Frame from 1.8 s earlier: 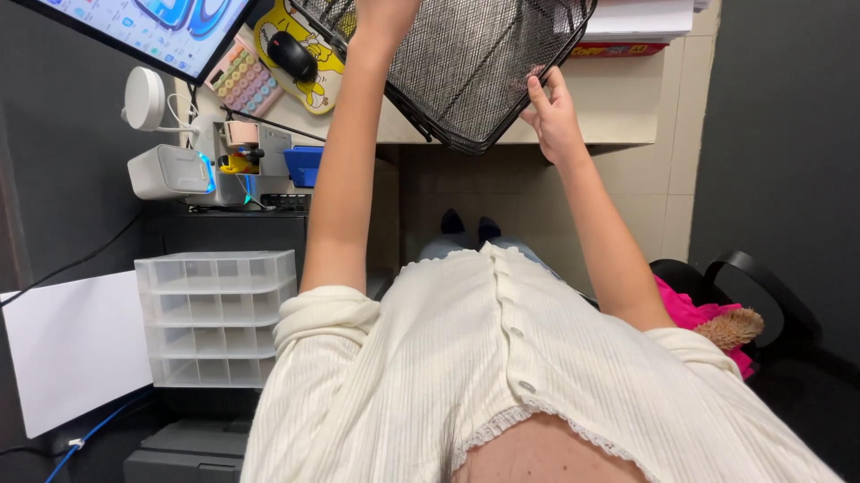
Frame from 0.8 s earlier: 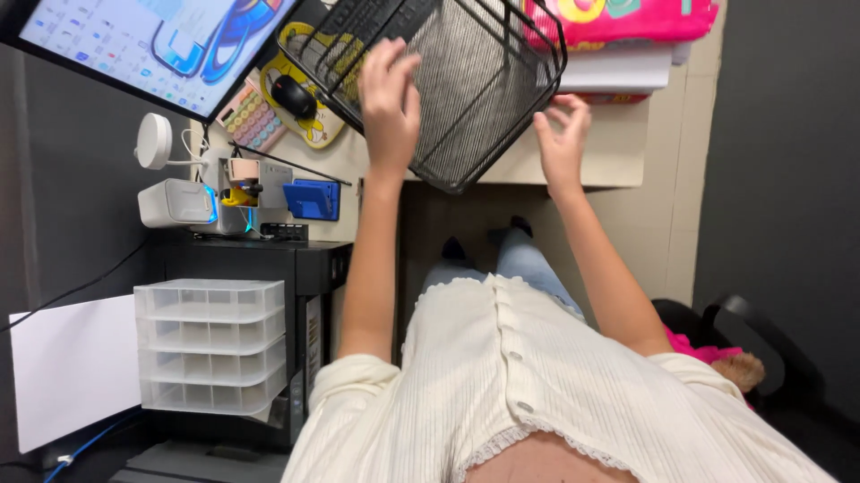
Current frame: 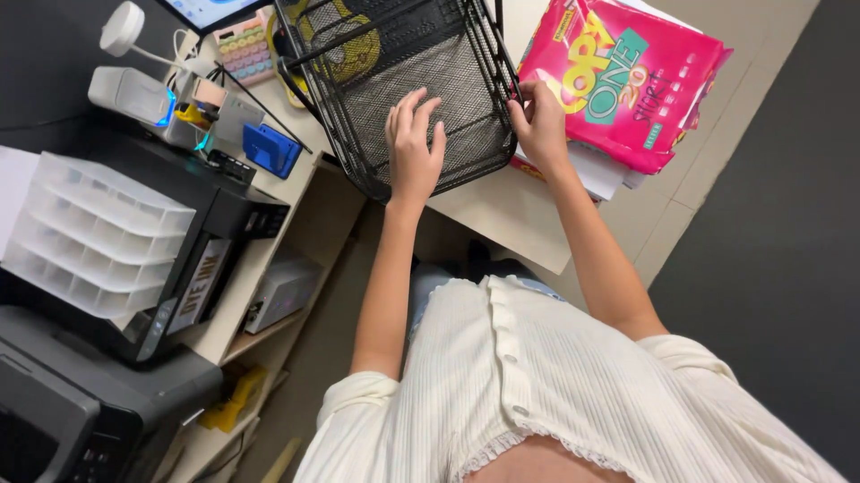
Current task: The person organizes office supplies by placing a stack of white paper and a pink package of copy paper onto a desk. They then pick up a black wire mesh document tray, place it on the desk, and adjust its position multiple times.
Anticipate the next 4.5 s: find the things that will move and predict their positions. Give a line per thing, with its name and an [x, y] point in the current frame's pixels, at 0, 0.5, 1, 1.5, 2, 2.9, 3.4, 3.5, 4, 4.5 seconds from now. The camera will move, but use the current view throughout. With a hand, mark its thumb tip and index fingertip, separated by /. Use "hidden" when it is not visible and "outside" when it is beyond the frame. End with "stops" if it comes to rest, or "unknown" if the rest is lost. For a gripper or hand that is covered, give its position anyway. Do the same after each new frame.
black wire mesh tray: [403, 81] [408, 86] [409, 83] [416, 77] [406, 82] [402, 80] [405, 83] [405, 83] [412, 86] [430, 105]
left hand: [438, 121]/[435, 99] [349, 151]/[322, 140] [358, 160]/[320, 123] [355, 155]/[348, 144] [352, 158]/[355, 151] [355, 162]/[350, 155] [442, 77]/[425, 47] [486, 39]/outside outside unknown
right hand: [512, 99]/[520, 89] [503, 81]/[510, 49] [504, 87]/[503, 43] [444, 91]/[439, 44] [286, 95]/[265, 61] [284, 98]/[263, 63] [507, 47]/[520, 26] [519, 66]/[534, 56] [511, 102]/[518, 121] [525, 138]/[528, 154]

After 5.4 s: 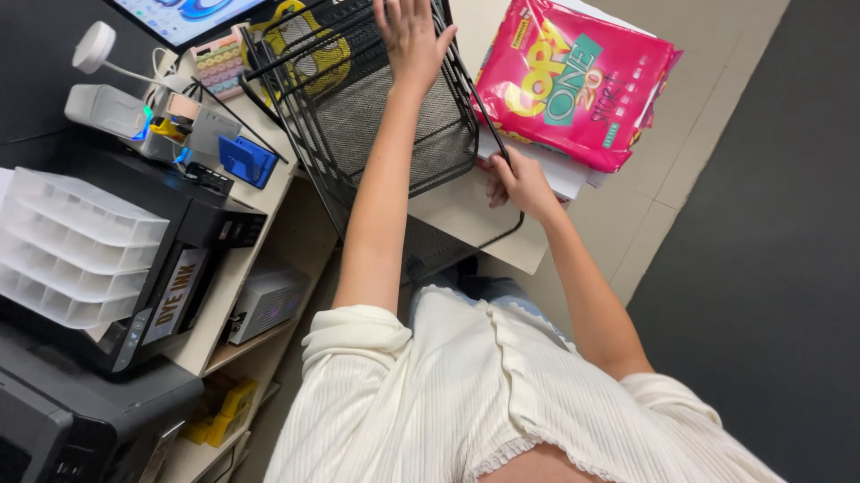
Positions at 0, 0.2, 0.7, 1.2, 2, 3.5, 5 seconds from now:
black wire mesh tray: [406, 164] [428, 196] [471, 219] [550, 205] [589, 70] [593, 86] [593, 86]
right hand: [494, 157]/[494, 166] [512, 189]/[511, 193] [555, 231]/[542, 234] [631, 262]/[611, 260] [646, 123]/[638, 128] [329, 193]/[316, 163] [322, 201]/[314, 164]

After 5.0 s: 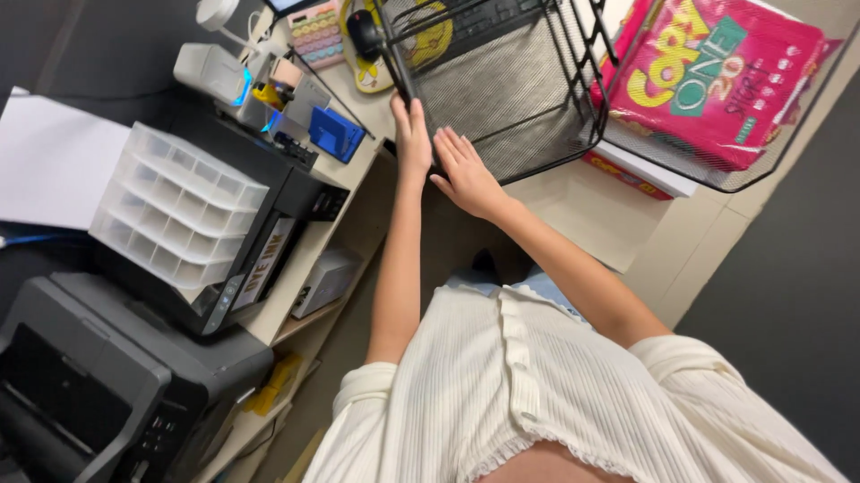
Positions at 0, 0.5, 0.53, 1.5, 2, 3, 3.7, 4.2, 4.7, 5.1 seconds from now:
black wire mesh tray: [490, 78] [478, 79] [478, 74] [479, 95] [492, 93] [485, 99] [506, 149] [504, 147] [509, 147] [508, 152]
left hand: [416, 104]/[405, 87] [582, 52]/[561, 19] [592, 41]/[565, 8] outside [575, 40]/[548, 14] [401, 77]/[390, 64] [403, 81]/[391, 73] [436, 175]/[425, 160] [441, 191]/[430, 171] [443, 200]/[431, 179]
right hand: [440, 176]/[440, 136] [598, 85]/[607, 79] [596, 84]/[605, 82] [593, 107]/[603, 118] [609, 120]/[618, 106] [438, 181]/[424, 143] [455, 241]/[440, 199] [590, 134]/[606, 103] [604, 137]/[610, 105] [592, 124]/[600, 78]

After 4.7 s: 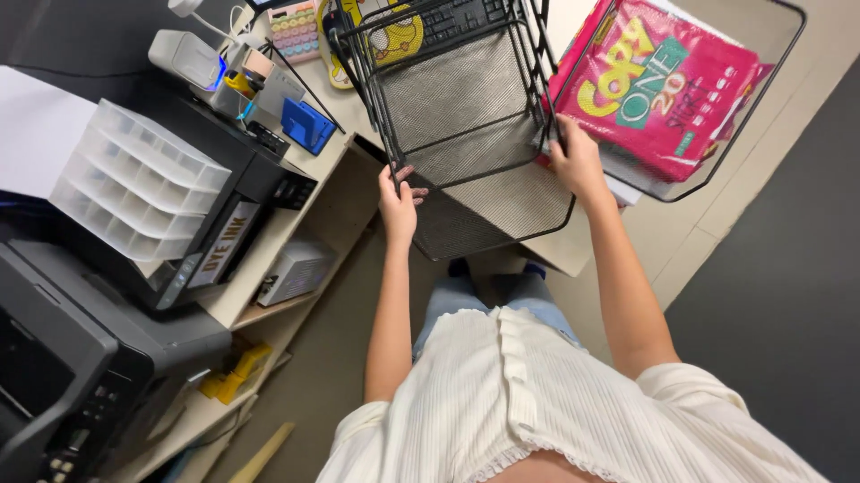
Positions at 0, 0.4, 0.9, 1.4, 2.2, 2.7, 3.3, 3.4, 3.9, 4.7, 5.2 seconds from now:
black wire mesh tray: [473, 145] [473, 150] [475, 176] [542, 204] [651, 174] [692, 90] [682, 73] stops
left hand: [404, 181]/[394, 162] [404, 189]/[394, 169] [409, 214]/[401, 194] [474, 242]/[465, 220] [569, 210]/[564, 185] [594, 132]/[587, 100] [594, 142]/[595, 118] [579, 151]/[583, 132] [412, 173]/[414, 164] [404, 139]/[387, 132] [402, 140]/[384, 132]
right hand: [555, 138]/[561, 108] [547, 126]/[554, 83] [552, 162]/[561, 94] [630, 182]/[632, 133] [769, 201]/[767, 192] [776, 150]/[777, 151] [744, 139]/[763, 140] [731, 133]/[747, 124] [494, 169]/[492, 164] [441, 162]/[436, 155] [432, 169]/[429, 161]

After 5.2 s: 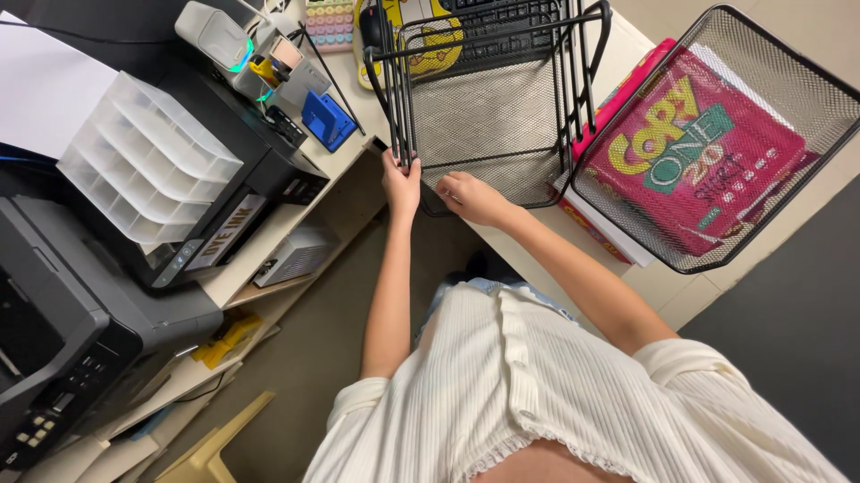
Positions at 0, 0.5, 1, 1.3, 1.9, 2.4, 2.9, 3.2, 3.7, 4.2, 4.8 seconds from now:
left hand: [418, 161]/[401, 149] [417, 158]/[407, 155] [415, 162]/[403, 159] [415, 154]/[400, 153] [417, 158]/[409, 171] [417, 157]/[413, 172] [430, 192]/[413, 184] [518, 141]/[510, 124] [616, 44]/[593, 12] [604, 58]/[585, 13] [601, 63]/[587, 12]
right hand: [443, 202]/[441, 193] [451, 196]/[447, 182] [387, 123]/[375, 88] [368, 102]/[360, 35] [370, 108]/[358, 45] [370, 102]/[363, 40] [432, 117]/[419, 79] [563, 174]/[567, 164] [570, 164]/[576, 168] [563, 173]/[576, 180] [560, 179]/[571, 186]

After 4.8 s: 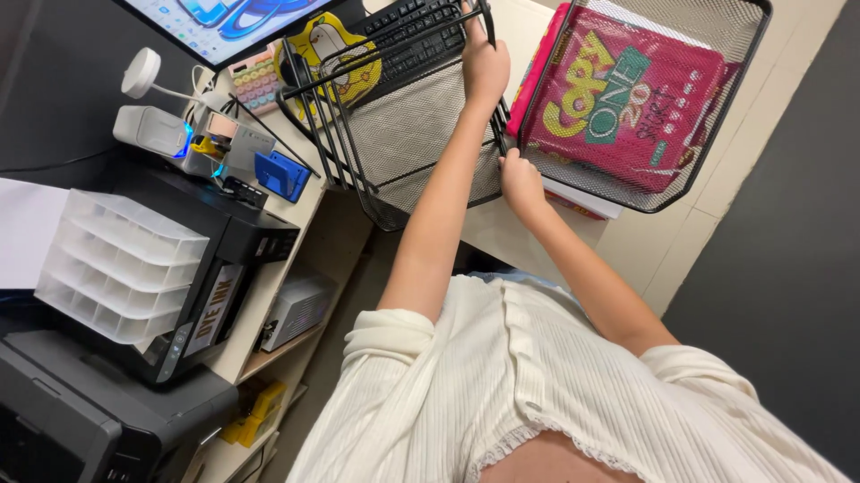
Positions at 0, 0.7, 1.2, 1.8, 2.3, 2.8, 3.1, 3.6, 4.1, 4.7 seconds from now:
left hand: [493, 40]/outside [493, 49]/[482, 18] [505, 45]/[481, 9] [352, 194]/[359, 188] [357, 183]/[352, 180] [350, 184]/[360, 189] [352, 185]/[362, 189] [348, 184]/[359, 188] [352, 187]/[361, 186] [373, 199]/[366, 192]
right hand: [500, 158]/[512, 162] [497, 151]/[500, 153] [502, 169]/[504, 167] [392, 170]/[387, 169] [309, 106]/[308, 90] [309, 97]/[302, 97] [303, 98]/[300, 86] [298, 95]/[289, 90] [302, 97]/[294, 91] [429, 157]/[420, 152]

